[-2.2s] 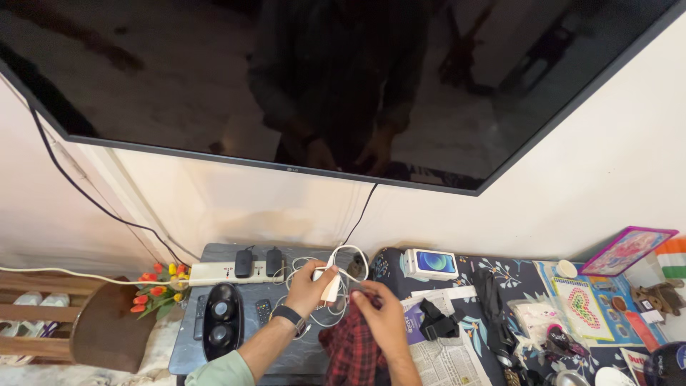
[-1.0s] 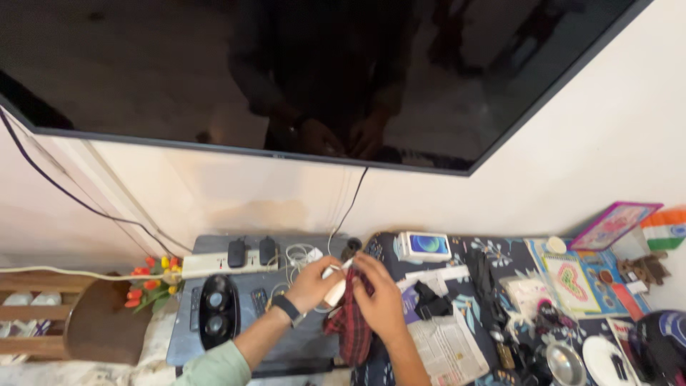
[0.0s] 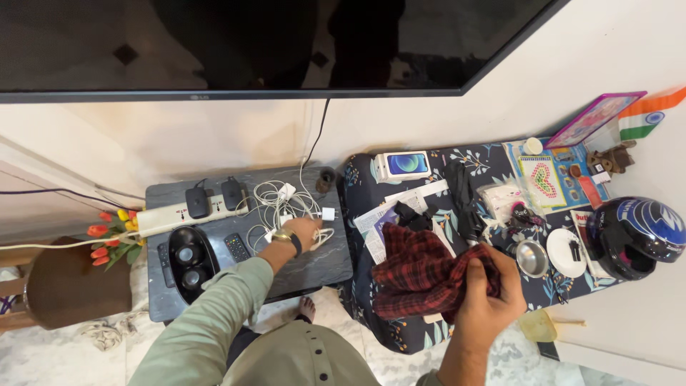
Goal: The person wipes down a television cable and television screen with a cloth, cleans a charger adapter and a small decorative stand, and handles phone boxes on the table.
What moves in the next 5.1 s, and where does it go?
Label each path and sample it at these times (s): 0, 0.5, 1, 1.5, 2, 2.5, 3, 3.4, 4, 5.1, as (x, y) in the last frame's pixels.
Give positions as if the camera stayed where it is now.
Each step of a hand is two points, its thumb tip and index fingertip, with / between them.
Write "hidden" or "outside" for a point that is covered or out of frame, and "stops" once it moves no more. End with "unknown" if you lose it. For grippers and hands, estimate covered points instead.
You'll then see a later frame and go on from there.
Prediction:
red plaid cloth: (423, 273) (416, 290) (407, 292) (404, 291) (391, 276) (344, 236) (325, 230) (315, 228) (334, 240) (378, 271)
white charger adapter with cable: (316, 234) (311, 235) (307, 235) (302, 236) (297, 232) stops
left hand: (316, 238)/(317, 229) (309, 247)/(312, 242) (302, 243)/(302, 232) (294, 234)/(303, 220) (278, 251)/(277, 219) (241, 222)/(216, 198) (185, 242)/(157, 233) (192, 258)/(168, 250) (246, 226)/(235, 207) (327, 195)/(324, 172)
right hand: (476, 260)/(483, 247) (464, 274)/(471, 263) (451, 273)/(458, 260) (447, 271)/(453, 258) (433, 253)/(438, 241) (364, 201)/(366, 190) (338, 197)/(339, 188) (329, 196)/(331, 188) (364, 212)/(365, 204) (403, 253)/(405, 247)

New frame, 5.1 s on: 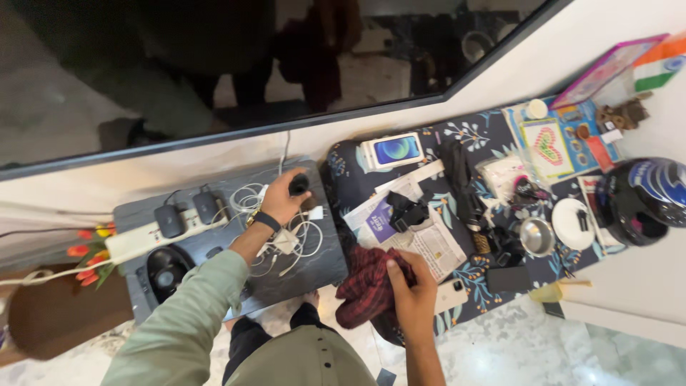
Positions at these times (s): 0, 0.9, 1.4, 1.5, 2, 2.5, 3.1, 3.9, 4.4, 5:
red plaid cloth: (367, 285) (299, 307) (283, 302) (286, 301) (300, 321) (279, 322) (280, 298) (292, 303) (281, 304) (298, 299)
small brass vase with dark rim: (298, 187) (235, 266) (262, 273) (262, 276) (245, 279) (239, 295) (252, 257) (247, 271) (255, 263) (257, 248)
left hand: (309, 194)/(302, 170) (232, 221)/(250, 197) (267, 249)/(284, 237) (268, 254)/(283, 236) (265, 261)/(255, 237) (276, 274)/(272, 251) (273, 243)/(267, 210) (285, 248)/(279, 235) (281, 251)/(276, 209) (272, 232)/(263, 206)
right hand: (392, 264)/(394, 255) (298, 267)/(302, 259) (283, 260)/(288, 253) (287, 258)/(292, 251) (287, 286)/(281, 276) (282, 279)/(282, 272) (287, 249)/(290, 241) (285, 259)/(283, 248) (290, 252)/(290, 242) (290, 254)/(290, 245)

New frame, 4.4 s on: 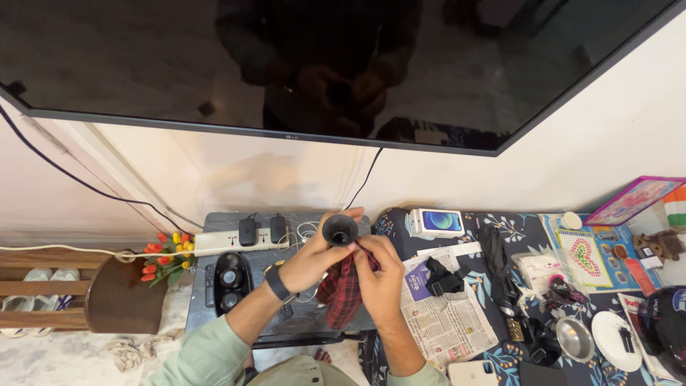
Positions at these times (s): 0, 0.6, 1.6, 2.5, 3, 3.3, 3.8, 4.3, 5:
red plaid cloth: (342, 289) (354, 292) (389, 322) (395, 306) (386, 301) (375, 298) (345, 297) (319, 305) (282, 314)
small brass vase with dark rim: (338, 242) (334, 241) (349, 227) (356, 221) (359, 228) stops
left hand: (352, 245)/(355, 215) (343, 236)/(340, 217) (356, 234)/(352, 221) (357, 232)/(352, 206) (323, 270)/(311, 239) (292, 299)/(279, 266) (292, 289)/(282, 258) (284, 276)/(281, 242) (263, 287)/(269, 261)
right hand: (358, 249)/(360, 241) (356, 254)/(357, 247) (406, 303)/(409, 296) (409, 301)/(412, 294) (400, 285)/(403, 278) (387, 274)/(391, 268) (372, 262)/(373, 256) (349, 270)/(352, 262) (321, 286)/(324, 280)

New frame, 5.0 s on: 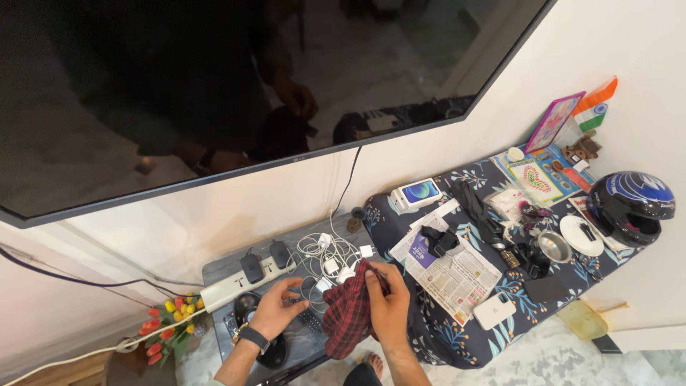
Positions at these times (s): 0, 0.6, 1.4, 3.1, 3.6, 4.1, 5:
red plaid cloth: (347, 311) (391, 253) (439, 170) hidden (473, 137) (523, 88) hidden
left hand: (306, 305)/(300, 281) (327, 254)/(320, 232) (343, 181)/(327, 166) (325, 170)/(322, 168) (328, 167)/(324, 169) (327, 184)/(323, 179) (282, 217)/(281, 207)
right hand: (368, 274)/(368, 268) (422, 210)/(427, 198) (440, 126)/(445, 114) unknown

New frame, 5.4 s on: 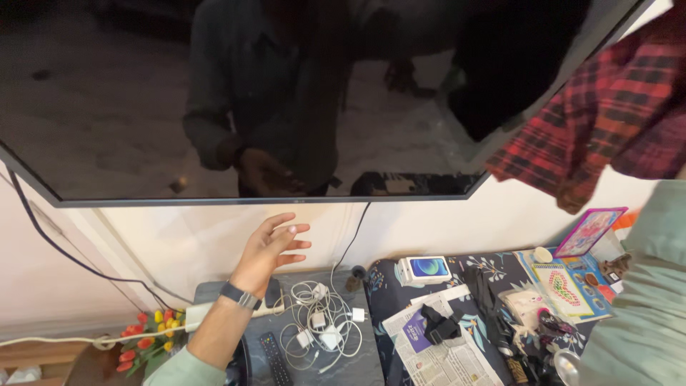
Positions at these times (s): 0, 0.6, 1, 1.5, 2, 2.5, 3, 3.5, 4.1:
red plaid cloth: hidden (545, 150) (485, 217) (416, 262) (342, 262) (261, 275) (230, 277) (182, 279) (82, 278)
left hand: (291, 229)/(292, 217) (298, 212)/(301, 206) (295, 203)/(300, 206) (291, 200)/(296, 203) (253, 211)/(262, 205) (199, 220)/(212, 209) (167, 220)/(185, 211) (112, 212)/(129, 199) (77, 247)/(47, 220)

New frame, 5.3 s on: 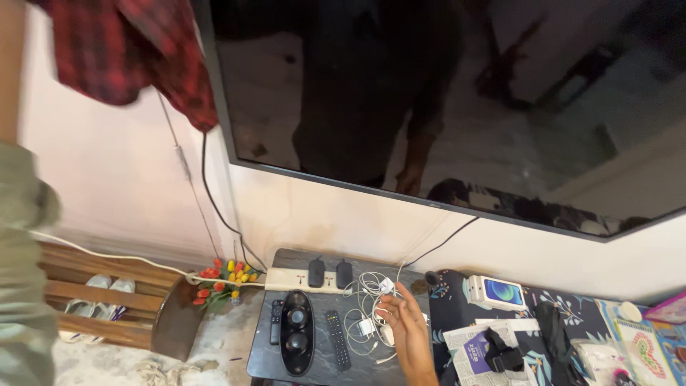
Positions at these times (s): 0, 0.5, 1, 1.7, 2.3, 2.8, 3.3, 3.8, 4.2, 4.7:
red plaid cloth: hidden hidden (472, 83) (639, 199) (662, 228) (588, 202) (584, 208) (550, 183) (511, 184) (416, 157)
right hand: (404, 302)/(396, 285) (429, 312)/(422, 293) (465, 345)/(459, 322) (638, 371)/(647, 342) (672, 173)/outside (575, 187)/(667, 140) (582, 196)/(667, 160) (539, 160)/(622, 129) (509, 162)/(572, 121) (427, 130)/(464, 69)

